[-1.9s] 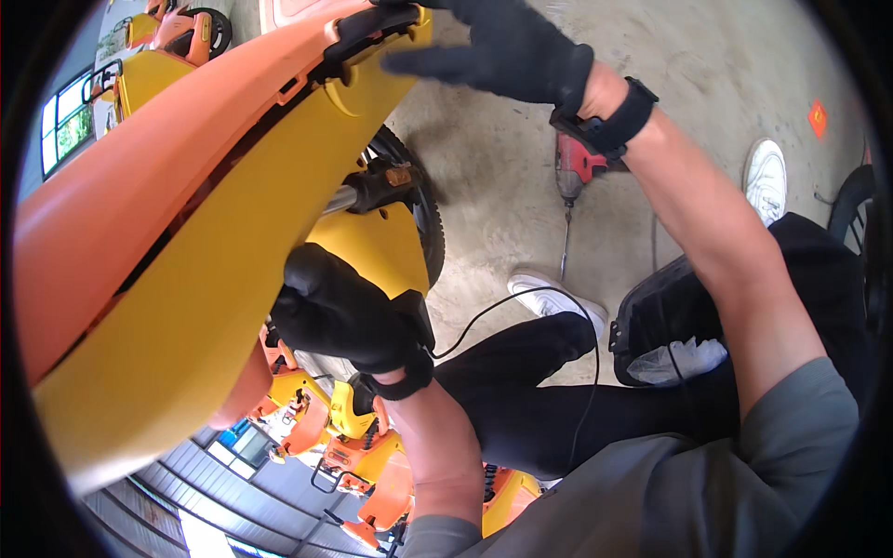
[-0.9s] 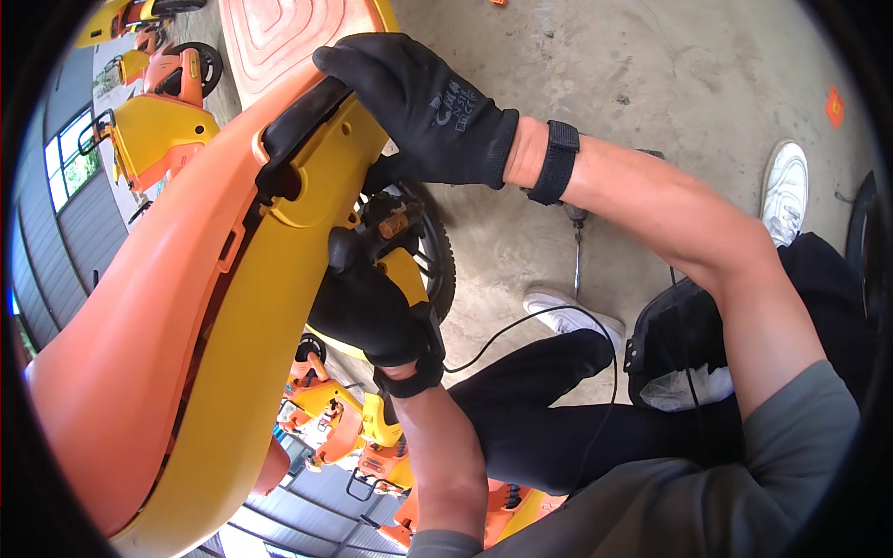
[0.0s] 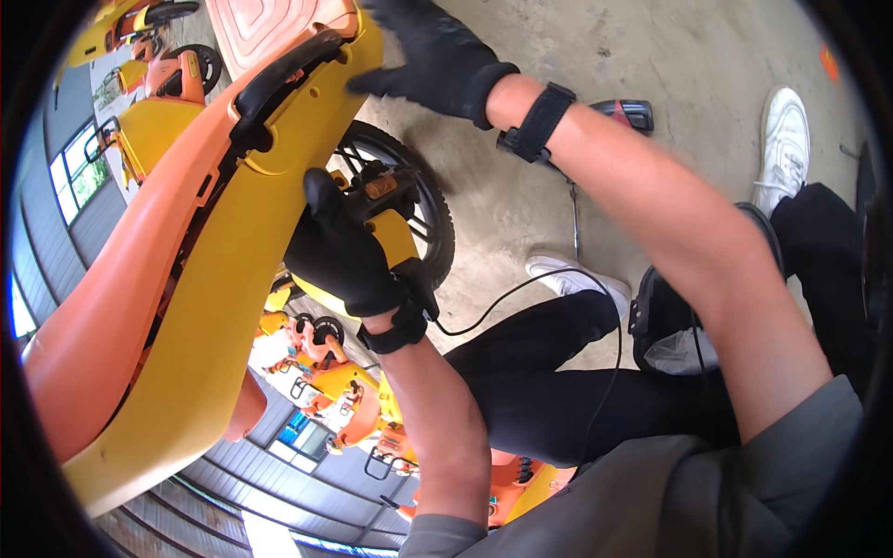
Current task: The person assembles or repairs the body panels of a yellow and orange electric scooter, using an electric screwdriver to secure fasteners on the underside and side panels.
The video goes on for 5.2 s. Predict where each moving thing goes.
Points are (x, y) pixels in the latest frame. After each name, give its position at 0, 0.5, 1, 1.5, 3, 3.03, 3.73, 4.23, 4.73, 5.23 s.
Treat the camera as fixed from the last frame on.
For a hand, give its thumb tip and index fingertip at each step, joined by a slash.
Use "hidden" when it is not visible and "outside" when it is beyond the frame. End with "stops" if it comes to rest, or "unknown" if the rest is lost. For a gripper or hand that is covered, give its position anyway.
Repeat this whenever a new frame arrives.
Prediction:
yellow scooter side panel: (209, 321) (220, 319) (247, 328) (259, 326) (259, 334) (260, 336) (262, 330) (273, 329) (295, 343) (314, 347)
left hand: (315, 177)/(317, 179) (325, 164)/(306, 158) (323, 175)/(317, 172) (327, 172)/(317, 167) (313, 173)/(329, 169) (310, 174)/(328, 169) (319, 178)/(325, 170) (339, 182)/(337, 180) (351, 190)/(333, 177) (357, 205)/(344, 190)
right hand: (362, 80)/(369, 14) (387, 71)/(360, 109) (372, 37)/(325, 81) (359, 29)/(354, 74) (346, 34)/(364, 68) (346, 37)/(370, 68) (347, 31)/(333, 70) (352, 41)/(337, 77) (382, 58)/(372, 98) (364, 68)/(384, 95)

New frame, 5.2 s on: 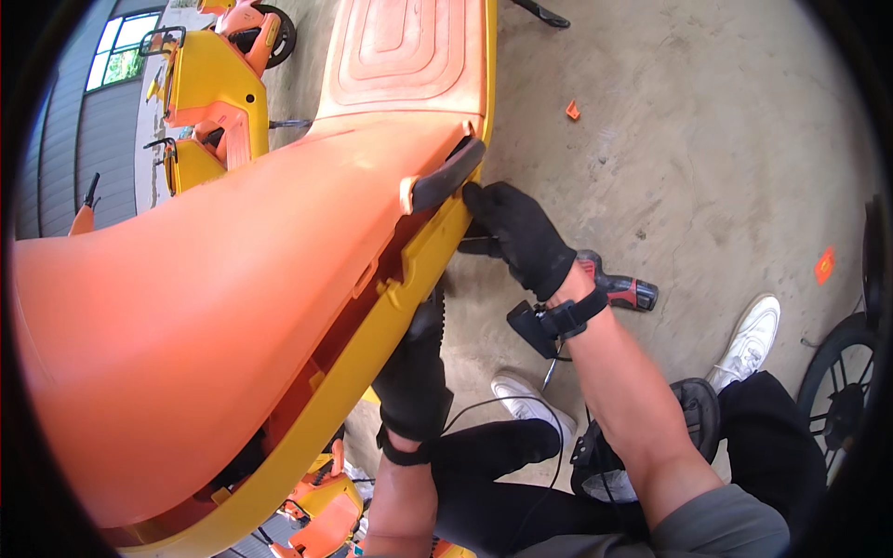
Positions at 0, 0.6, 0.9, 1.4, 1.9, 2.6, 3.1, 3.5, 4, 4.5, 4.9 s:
yellow scooter side panel: (324, 412) (313, 401) (303, 397) (298, 396) (293, 398) (251, 398) (246, 421) (188, 332) (391, 5) hidden hidden
left hand: (421, 306)/(408, 283) (417, 296)/(383, 268) (420, 285)/(395, 263) (407, 279)/(395, 259) (419, 271)/(401, 254) (426, 253)/(403, 241) (437, 248)/(406, 235) (401, 325)/(389, 314) (428, 287)/(449, 283) (399, 292)/(461, 303) (380, 312)/(429, 336)
right hand: (473, 180)/(467, 205) (461, 177)/(466, 208) (458, 175)/(474, 202) (504, 178)/(491, 201) (472, 160)/(471, 183) (468, 111)/(421, 144) (473, 119)/(417, 152) (467, 108)/(432, 142) (466, 99)/(444, 127) (447, 134)/(447, 132) (640, 255)/(627, 216)

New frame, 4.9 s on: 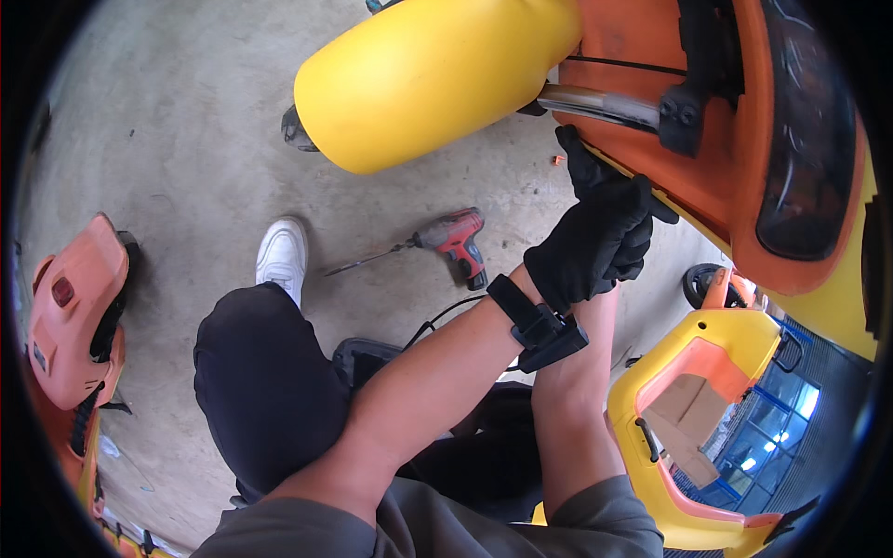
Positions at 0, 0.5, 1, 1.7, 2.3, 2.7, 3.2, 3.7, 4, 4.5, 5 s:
yellow scooter side panel: (847, 293) (862, 335) (858, 340) (855, 341) (856, 347) (744, 256) (756, 263) (766, 260) (760, 262) (760, 263) (748, 266)
left hand: (643, 177)/(645, 225) (653, 178)/(638, 222) (653, 179)/(632, 219) (654, 183)/(643, 219) (579, 132)/(618, 182) (580, 127)/(616, 177) (576, 123)/(601, 179) (584, 129)/(617, 169) (586, 130)/(608, 171) (591, 129)/(600, 180) (591, 129)/(613, 171)
right hand: (608, 272)/(590, 247) (602, 304)/(590, 281) (599, 310)/(591, 286) (596, 307)/(593, 283) (599, 309)/(600, 285) (600, 312)/(603, 287) (599, 315)/(605, 290) (595, 317)/(604, 291) (599, 314)/(609, 288) (603, 309)/(615, 282) (606, 289)/(622, 261)

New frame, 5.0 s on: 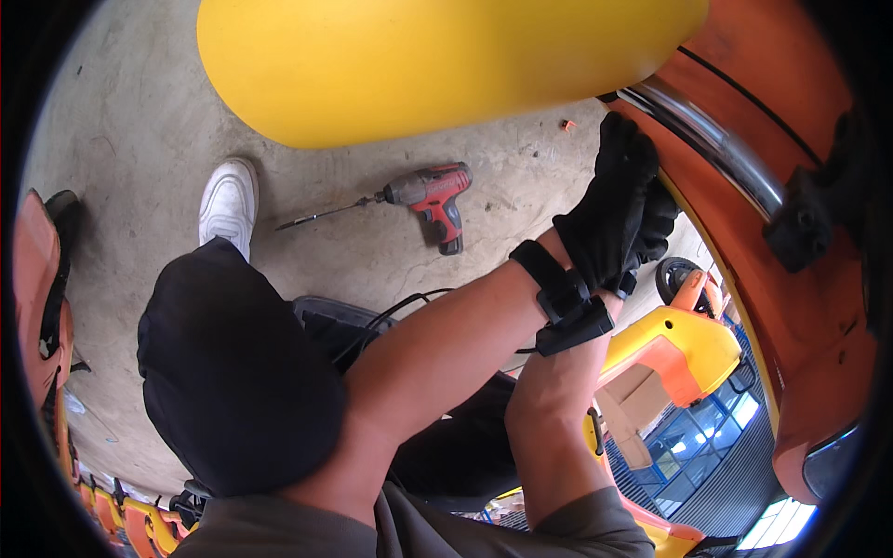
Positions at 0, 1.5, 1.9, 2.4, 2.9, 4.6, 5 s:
yellow scooter side panel: (756, 349) (755, 365) (750, 350) (746, 340) (739, 335) (734, 320) (728, 324)
left hand: (646, 128)/(655, 187) (650, 138)/(624, 189) (645, 138)/(619, 191) (642, 132)/(617, 185) (642, 138)/(647, 200) (626, 132)/(639, 180) (614, 122)/(593, 161)
right hand: (601, 303)/(623, 273) (705, 239)/(734, 242) (724, 233)/(741, 245) (708, 231)/(723, 232) (704, 213)/(729, 217) (662, 157)/(689, 169) (658, 162)/(681, 173)

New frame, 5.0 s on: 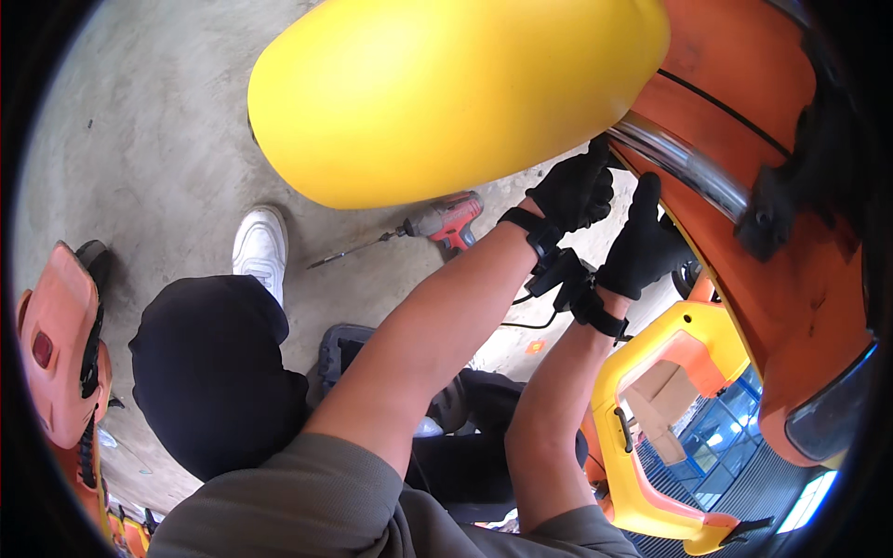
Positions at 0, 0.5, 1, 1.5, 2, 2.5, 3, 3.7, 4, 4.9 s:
yellow scooter side panel: (728, 314) (718, 297) (823, 433) (824, 440) (826, 450) hidden hidden (824, 325) (798, 220) hidden
left hand: (604, 139)/(589, 178) (613, 158)/(607, 180) (633, 157)/(615, 198) (677, 228)/(651, 249) (682, 227)/(675, 254) (678, 232)/(686, 240) (679, 209)/(658, 254) (702, 311)/(725, 257) (718, 266)/(699, 244) (682, 185)/(672, 168)
right hand: (647, 173)/(669, 179) (648, 178)/(664, 183) (639, 178)/(696, 184) (682, 235)/(721, 232) (674, 225)/(705, 227) (681, 231)/(699, 230) (713, 262)/(738, 261) (698, 232)/(761, 240) (715, 241)/(721, 215) (708, 175)/(686, 164)

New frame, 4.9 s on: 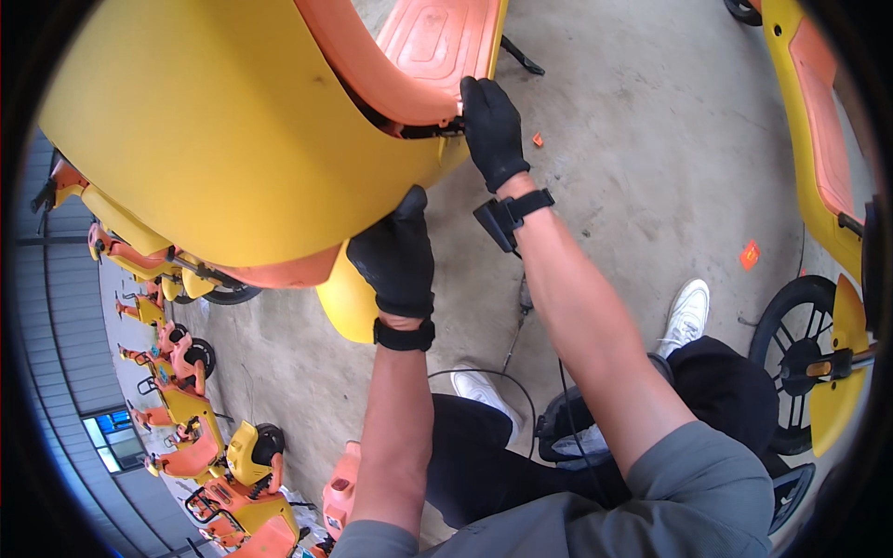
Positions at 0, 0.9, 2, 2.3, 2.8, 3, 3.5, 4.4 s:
yellow scooter side panel: (251, 160) (207, 169) (183, 127) (173, 116) (188, 108) (186, 106) (179, 88) (215, 114)
left hand: (402, 192)/(400, 193) (405, 192)/(401, 197) (316, 305)/(322, 304) (246, 222)/(223, 255) (240, 210)/(218, 228) (233, 205)/(217, 220) (238, 198)/(221, 220) (164, 86)/(129, 171)
right hand: (464, 82)/(465, 101) (462, 91)/(466, 109) (329, 50)/(320, 24) (323, 69)/outside (316, 62)/outside (317, 61)/outside (318, 48)/(331, 4) (307, 102)/(342, 16)

